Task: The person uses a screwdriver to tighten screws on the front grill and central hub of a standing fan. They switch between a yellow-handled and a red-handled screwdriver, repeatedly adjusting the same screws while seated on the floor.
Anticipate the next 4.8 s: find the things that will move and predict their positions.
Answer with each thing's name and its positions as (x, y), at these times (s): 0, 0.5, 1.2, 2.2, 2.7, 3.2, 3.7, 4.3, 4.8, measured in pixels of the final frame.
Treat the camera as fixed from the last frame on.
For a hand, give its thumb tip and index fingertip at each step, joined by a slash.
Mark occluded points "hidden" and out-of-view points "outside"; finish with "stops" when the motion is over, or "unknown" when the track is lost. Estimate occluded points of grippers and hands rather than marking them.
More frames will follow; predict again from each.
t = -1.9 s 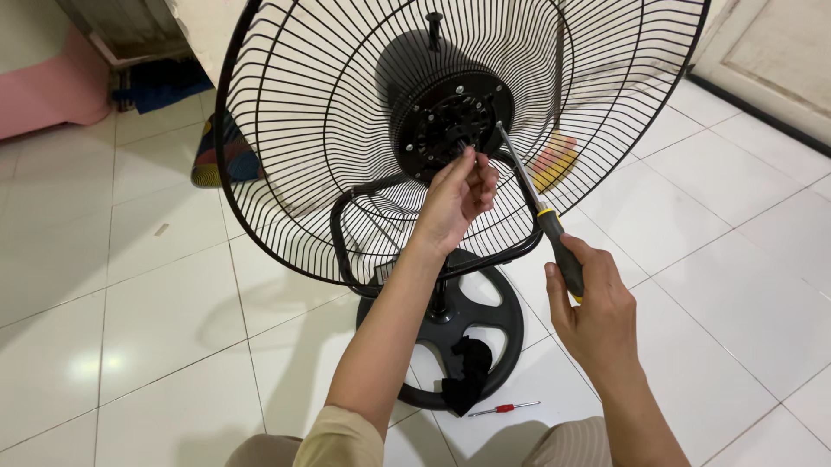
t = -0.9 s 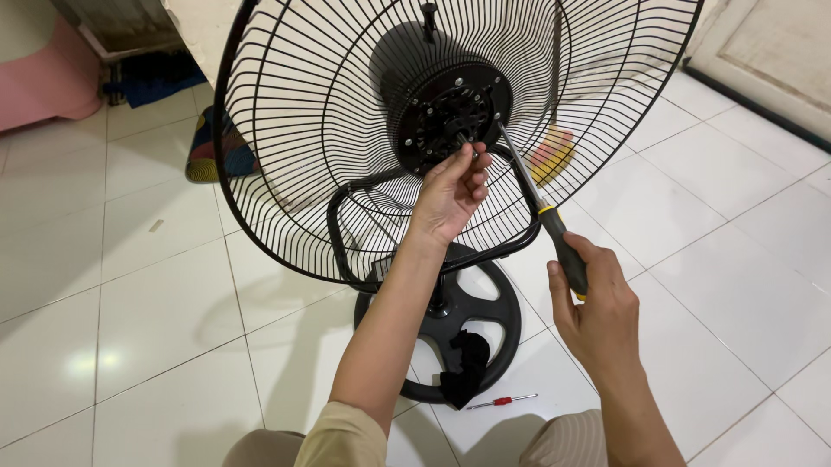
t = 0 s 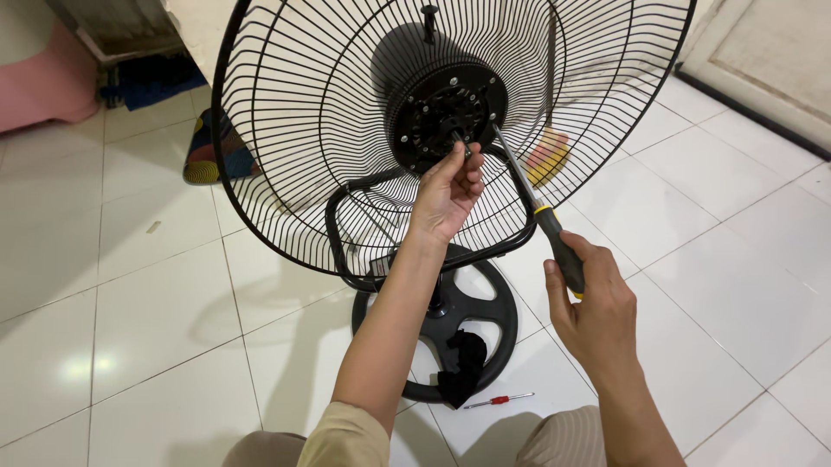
yellow and black screwdriver: (544, 215) (544, 212) (549, 205) (557, 189) (560, 188) (557, 187) (557, 192) (553, 193) (561, 181)
left hand: (458, 145)/(474, 151) (461, 144)/(473, 152) (463, 145)/(477, 153) (465, 145)/(480, 155) (467, 147)/(480, 157) (465, 142)/(482, 152) (454, 140)/(479, 162) (457, 137)/(482, 159) (453, 155)/(500, 158)
right hand: (549, 259)/(568, 239) (548, 257)/(567, 236) (557, 251)/(572, 228) (565, 243)/(577, 204) (564, 244)/(580, 203) (573, 237)/(575, 201) (569, 220)/(566, 211) (576, 227)/(575, 191) (602, 201)/(577, 172)

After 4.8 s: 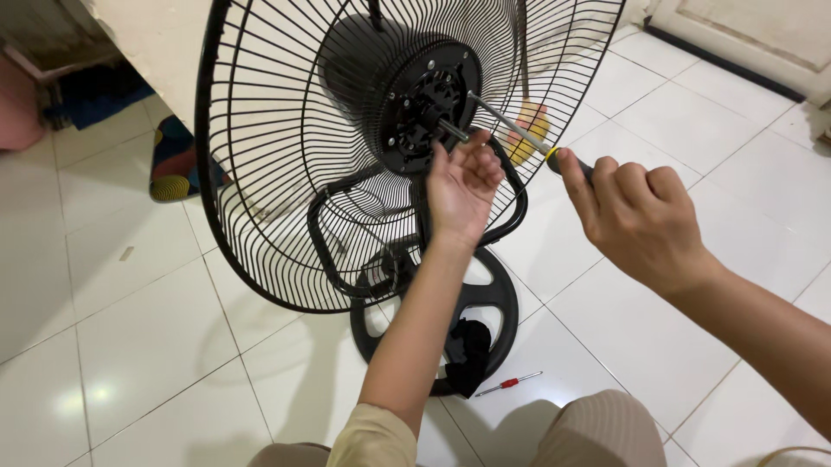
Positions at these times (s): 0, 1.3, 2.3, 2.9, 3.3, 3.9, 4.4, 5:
yellow and black screwdriver: (554, 157) (537, 164) (534, 155) (543, 170) (539, 174) (548, 163) (545, 170) (551, 158)
left hand: (436, 143)/(484, 140) (516, 131)/(524, 136) (505, 126)/(512, 127) (510, 137)/(516, 133) (504, 125)/(507, 125) (502, 127)/(507, 118) (500, 125)/(503, 121) (495, 115)/(502, 112)
right hand: (598, 172)/(570, 146) (586, 217)/(555, 192) (593, 203)/(557, 180) (566, 217)/(573, 180) (566, 219)/(558, 192) (596, 213)/(575, 178) (577, 188)/(571, 169) (578, 209)/(592, 159)

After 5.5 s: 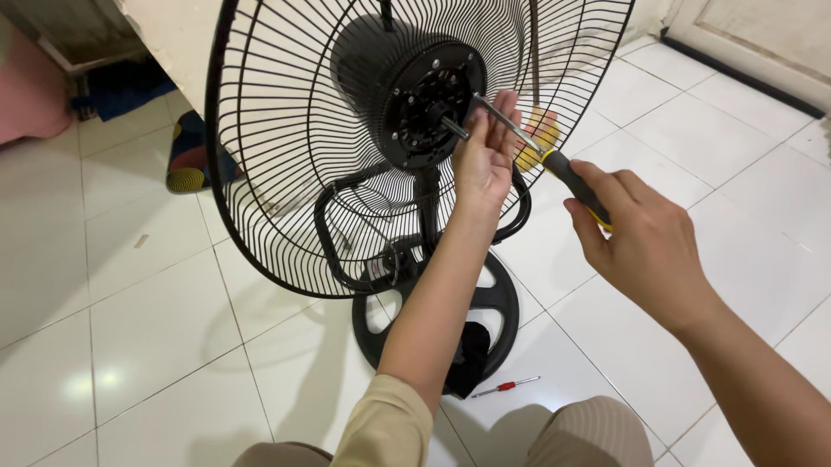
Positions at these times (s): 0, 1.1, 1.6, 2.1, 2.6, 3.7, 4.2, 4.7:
yellow and black screwdriver: (552, 158) (557, 159) (560, 158) (579, 180) (621, 217) (647, 275) (734, 350) outside
small silver screw: (475, 96) (475, 97) (478, 99) hidden hidden (589, 165) (745, 252) outside
left hand: (478, 110)/(494, 98) (470, 96)/(480, 93) (475, 97)/(485, 89) (474, 100)/(486, 91) (477, 103)/(486, 89) (590, 170)/(610, 155) (742, 254)/(778, 255) outside
right hand: (571, 203)/(576, 166) (577, 196)/(584, 159) (598, 182)/(581, 162) (613, 201)/(603, 187) (646, 252)/(648, 230) (635, 306)/(645, 292) (713, 379)/(706, 359) outside

